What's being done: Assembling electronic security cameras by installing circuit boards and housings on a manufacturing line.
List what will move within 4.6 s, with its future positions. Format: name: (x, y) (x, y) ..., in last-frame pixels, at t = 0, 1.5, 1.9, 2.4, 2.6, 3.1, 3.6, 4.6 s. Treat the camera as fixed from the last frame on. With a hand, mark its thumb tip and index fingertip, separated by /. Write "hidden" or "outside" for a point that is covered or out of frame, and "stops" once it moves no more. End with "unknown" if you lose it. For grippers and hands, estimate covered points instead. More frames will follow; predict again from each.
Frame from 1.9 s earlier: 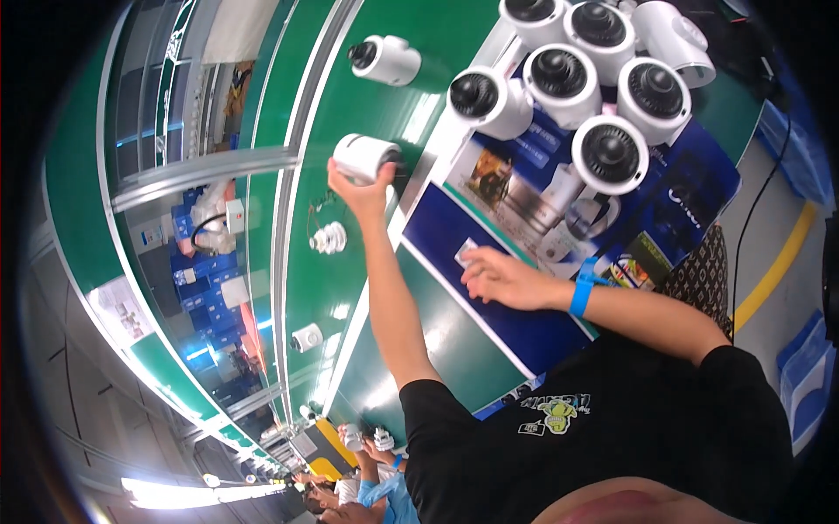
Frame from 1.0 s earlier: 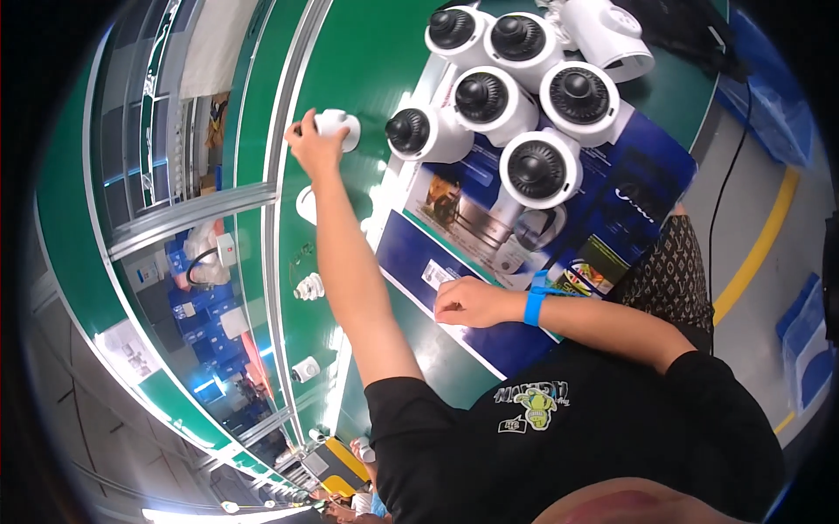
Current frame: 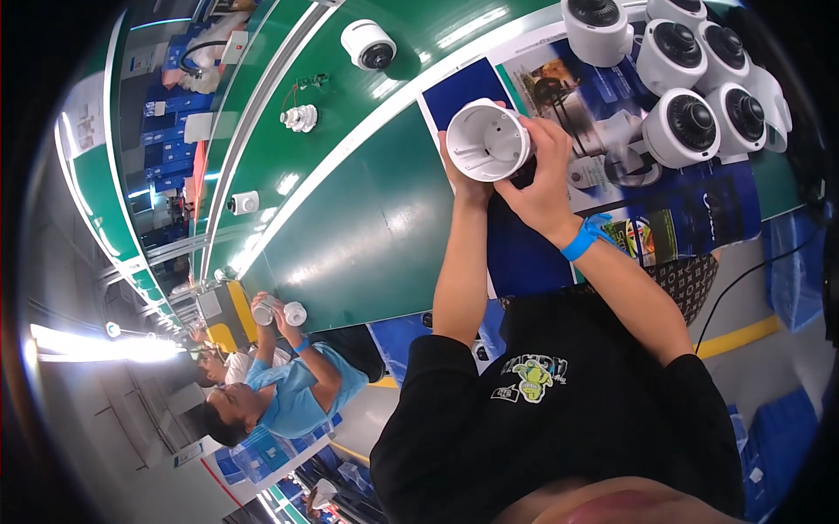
white cylindrical housing with black cone: (488, 141) (504, 124) (485, 128) (487, 125) (486, 124) (491, 124) stops
left hand: (427, 133)/(482, 101) (482, 142)/(474, 100) (502, 158)/(461, 103) (489, 150)/(458, 107) (490, 151)/(458, 108) (494, 152)/(462, 106) (494, 152)/(465, 107) (501, 149)/(469, 103)
right hand: (498, 171)/(521, 121) (519, 135)/(529, 114) (509, 154)/(521, 119) stops

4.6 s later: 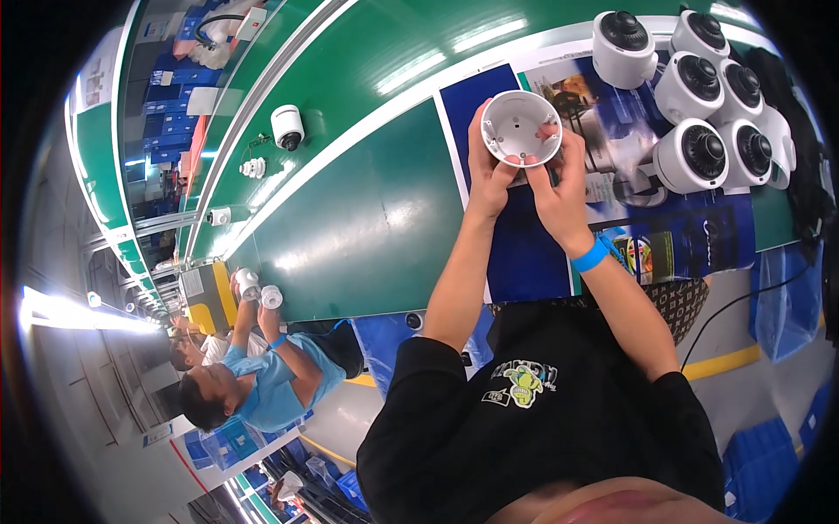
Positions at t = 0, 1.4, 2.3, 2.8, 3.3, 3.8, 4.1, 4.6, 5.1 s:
white cylindrical housing with black cone: (520, 128) (522, 128) (527, 121) (511, 126) (512, 125) (525, 124) (543, 119) (507, 106) (623, 121)
left hand: (517, 156)/(488, 107) (518, 159)/(492, 106) (530, 165)/(490, 104) (514, 157)/(492, 115) (513, 155)/(492, 114) (529, 161)/(496, 108) (552, 168)/(503, 105) (516, 156)/(445, 105) (578, 150)/(577, 95)
right hand: (525, 157)/(541, 127) (533, 156)/(549, 124) (546, 146)/(546, 118) (526, 160)/(537, 125) (524, 159)/(537, 125) (532, 156)/(544, 126) (566, 140)/(574, 117) (526, 152)/(515, 134) (492, 186)/(485, 171)

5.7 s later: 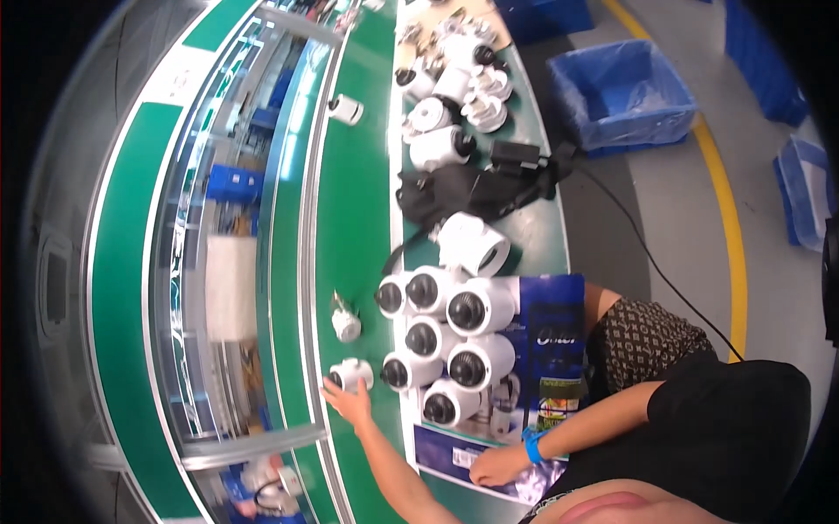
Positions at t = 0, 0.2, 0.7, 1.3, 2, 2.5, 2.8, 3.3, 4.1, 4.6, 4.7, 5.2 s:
white cylindrical housing with black cone: (350, 376) (349, 377) (442, 476) (459, 471) (461, 469) (481, 488) (481, 488) (485, 481) (483, 476) (477, 483) stops
white motor assembly with wired circuit boards: (345, 321) (345, 321) (345, 321) (345, 321) (344, 391) (418, 440) (420, 443) (420, 443) (420, 443) (425, 446) (429, 451) (436, 448)
left hand: (361, 379)/(320, 378) (351, 377)/(322, 387) (454, 485)/(435, 462) (373, 445)/(365, 446) (345, 396)/(341, 397) (424, 446)/(412, 441) (437, 467)/(409, 464) (501, 494)/(473, 465) (500, 489)/(472, 459) (494, 501)/(465, 467) stops
right hand: (481, 485)/(481, 485) (481, 480)/(480, 480) (468, 490)/(444, 439) (481, 487)/(450, 448) (478, 489)/(450, 449) (475, 466)/(463, 458) (475, 460)/(468, 457) (431, 489)/(418, 492) (418, 380)/(413, 379) (436, 450)/(440, 441) (438, 458)/(445, 449) (436, 454)/(429, 450)

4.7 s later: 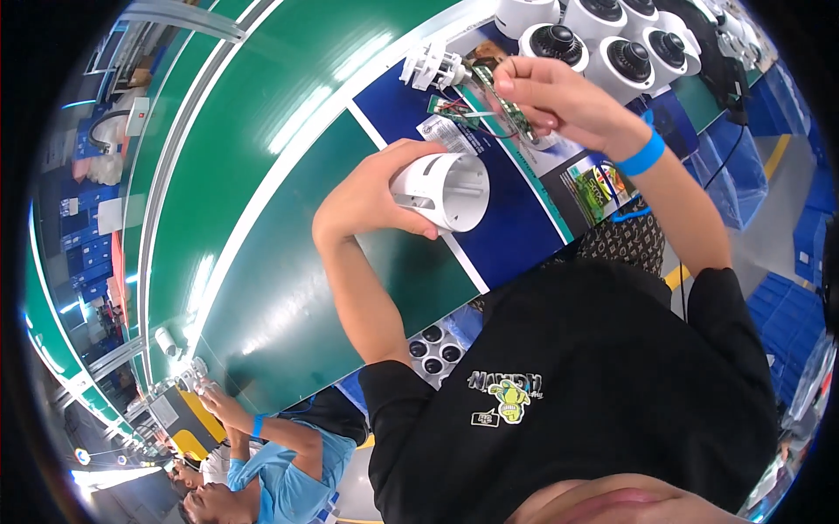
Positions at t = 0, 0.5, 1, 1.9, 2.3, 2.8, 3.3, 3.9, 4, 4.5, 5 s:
white cylindrical housing with black cone: (440, 191) (443, 190) (460, 184) (466, 180) stops
white motor assembly with wired circuit boards: (454, 81) (463, 88) (471, 76) stops
crumpled white tissue: hidden hidden hidden hidden hidden hidden outside (711, 113) (702, 123) (696, 158) (680, 177)
left hand: (432, 236)/(445, 153) (427, 238)/(450, 155) (450, 232)/(457, 153) outside outside (600, 10)/(590, 2) outside (687, 158)/(696, 111) (666, 156)/(693, 142) (668, 191)/(674, 176) (666, 217)/(671, 191)
right hand: (496, 88)/(495, 94) (504, 80)/(471, 75) (596, 121)/(560, 89) (736, 135)/(716, 97) (734, 125)/(717, 88) (728, 123)/(706, 83) (743, 126)/(715, 79) (758, 186)/(728, 106) (750, 204)/(725, 119) (717, 265)/(768, 184) (684, 240)/(749, 159)

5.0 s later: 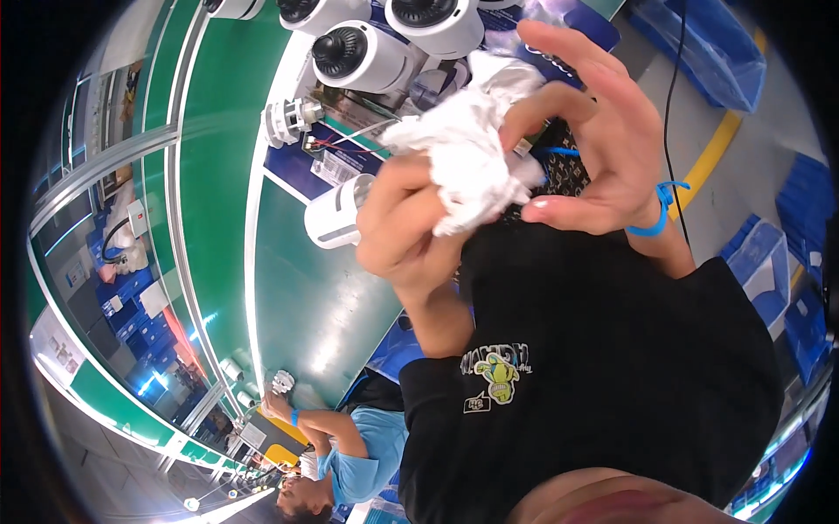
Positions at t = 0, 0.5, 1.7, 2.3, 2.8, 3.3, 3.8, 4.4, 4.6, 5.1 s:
white cylindrical housing with black cone: (338, 214) (338, 214) (338, 214) (338, 214) (338, 214) (338, 214) (338, 214) (338, 214) (355, 206) (345, 202)
white motor assembly with wired circuit boards: (299, 124) (299, 124) (299, 124) (299, 124) (299, 124) (299, 124) (299, 124) (299, 124) (299, 124) (324, 117)
crumpled white tissue: (469, 147) (507, 173) (522, 173) (554, 215) (464, 214) (498, 201) (592, 76) outside stops
left hand: (498, 193)/(472, 168) (518, 202)/(509, 184) (547, 219)/(532, 167) (541, 237)/(548, 208) (474, 201)/(443, 196) (527, 208)/(483, 186) (526, 154)/(515, 124) (323, 217)/(296, 206) (336, 195)/(328, 183) (299, 218)/(313, 187)
right hand: (531, 216)/(577, 45) (524, 183)/(561, 11) (515, 180)/(495, 131) (535, 215)/(471, 124) (496, 169)/(520, 50) (511, 190)/(525, 77) (600, 75)/(602, 52) (482, 333)/(460, 346) (396, 403)/(353, 412) (405, 133)/(393, 117)

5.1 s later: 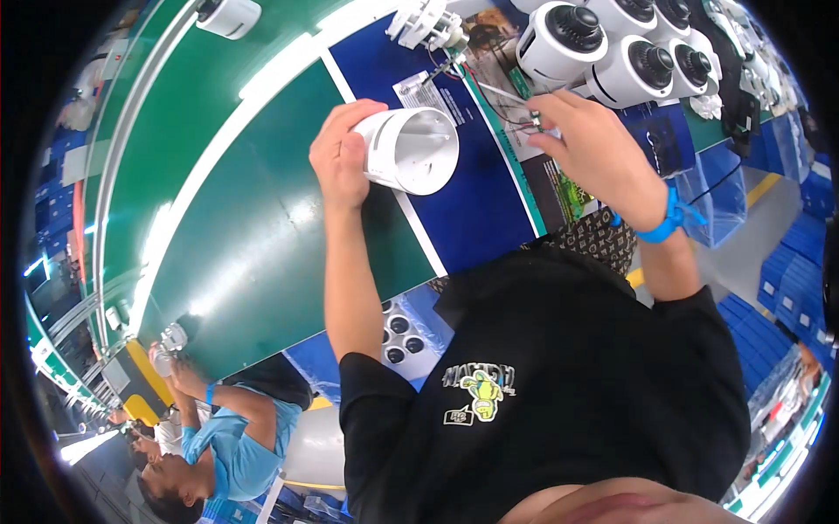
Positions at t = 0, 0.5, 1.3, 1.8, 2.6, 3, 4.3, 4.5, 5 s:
white cylindrical housing with black cone: (405, 149) (400, 163) (362, 154) (388, 154) (402, 155) hidden (406, 157) stops
white motor assembly with wired circuit boards: (452, 52) (495, 82) (508, 78) (481, 129) (486, 135) (488, 138) (482, 143) (477, 145) (478, 150)
left hand: (356, 131)/(376, 110) (339, 133)/(369, 114) (265, 141)/(330, 106) (311, 120)/(354, 111) (341, 114)/(368, 113) unknown
right hand: (538, 131)/(540, 110) (553, 109)/(530, 84) (536, 105)/(535, 100) (533, 126)/(512, 119) (514, 152)/(509, 129) (521, 156)/(512, 136) (511, 166)/(508, 145) (517, 165)/(503, 148) (510, 184)/(506, 161)

